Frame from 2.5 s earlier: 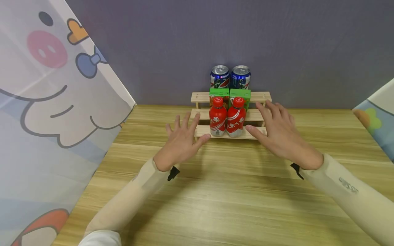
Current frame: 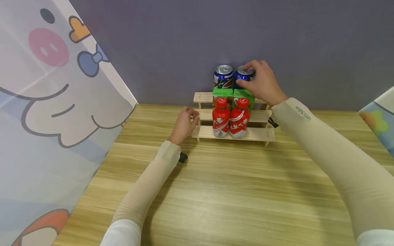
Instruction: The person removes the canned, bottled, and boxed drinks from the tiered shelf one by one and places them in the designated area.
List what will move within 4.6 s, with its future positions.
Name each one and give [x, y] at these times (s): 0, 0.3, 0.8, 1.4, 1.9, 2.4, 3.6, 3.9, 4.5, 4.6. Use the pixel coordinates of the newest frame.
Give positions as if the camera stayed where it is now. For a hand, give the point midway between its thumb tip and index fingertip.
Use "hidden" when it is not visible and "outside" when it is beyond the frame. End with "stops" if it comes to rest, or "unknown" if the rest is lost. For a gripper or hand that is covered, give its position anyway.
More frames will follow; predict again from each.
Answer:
blue Pepsi can: [244, 79] [244, 79] [244, 79] [254, 77] [272, 79] [290, 83] [291, 99] [289, 102] [284, 108] [283, 108]
right hand: [242, 71] [243, 71] [242, 71] [254, 66] [275, 65] [295, 69] [299, 89] [295, 93] [289, 99] [288, 100]

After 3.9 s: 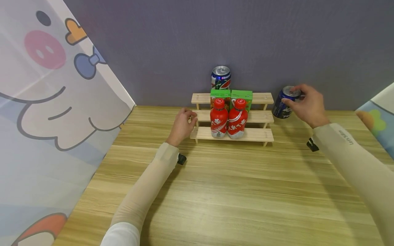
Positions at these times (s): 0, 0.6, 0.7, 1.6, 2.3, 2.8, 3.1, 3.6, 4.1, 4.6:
blue Pepsi can: [286, 103] [281, 108] [281, 108] [279, 109] [279, 109] [277, 111] [277, 111] [277, 111] [277, 111] hidden
right hand: [292, 93] [286, 99] [285, 100] [282, 101] [284, 94] [282, 88] [279, 86] [265, 80] [243, 72] [229, 72]

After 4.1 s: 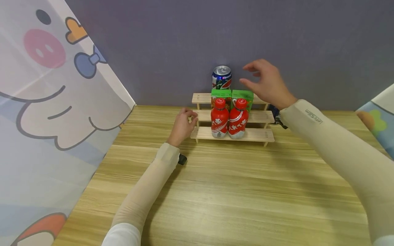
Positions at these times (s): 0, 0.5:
right hand: [244, 72] [230, 72]

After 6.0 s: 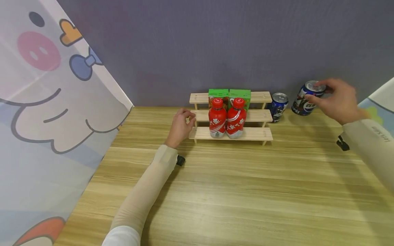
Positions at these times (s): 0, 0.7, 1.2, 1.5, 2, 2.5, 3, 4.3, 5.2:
blue Pepsi can: [308, 98] [298, 107] stops
right hand: [317, 89] [307, 99] [305, 101] [304, 101] [303, 102] [304, 100] [303, 100] [263, 95] [247, 96]

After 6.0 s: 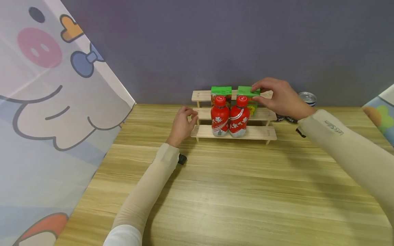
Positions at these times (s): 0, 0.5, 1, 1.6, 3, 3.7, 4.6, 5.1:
green juice box: [248, 100] [266, 100] [286, 105] [298, 114] [287, 119] stops
right hand: [255, 95] [275, 93] [300, 98] [315, 109] [299, 113] [299, 112] [298, 108] [291, 100]

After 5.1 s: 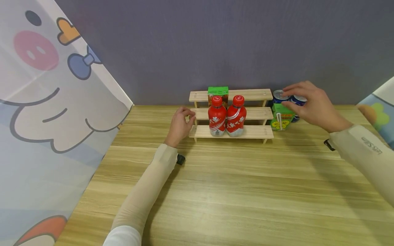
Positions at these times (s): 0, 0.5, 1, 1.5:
right hand: [287, 99] [274, 94] [259, 90] [244, 88]

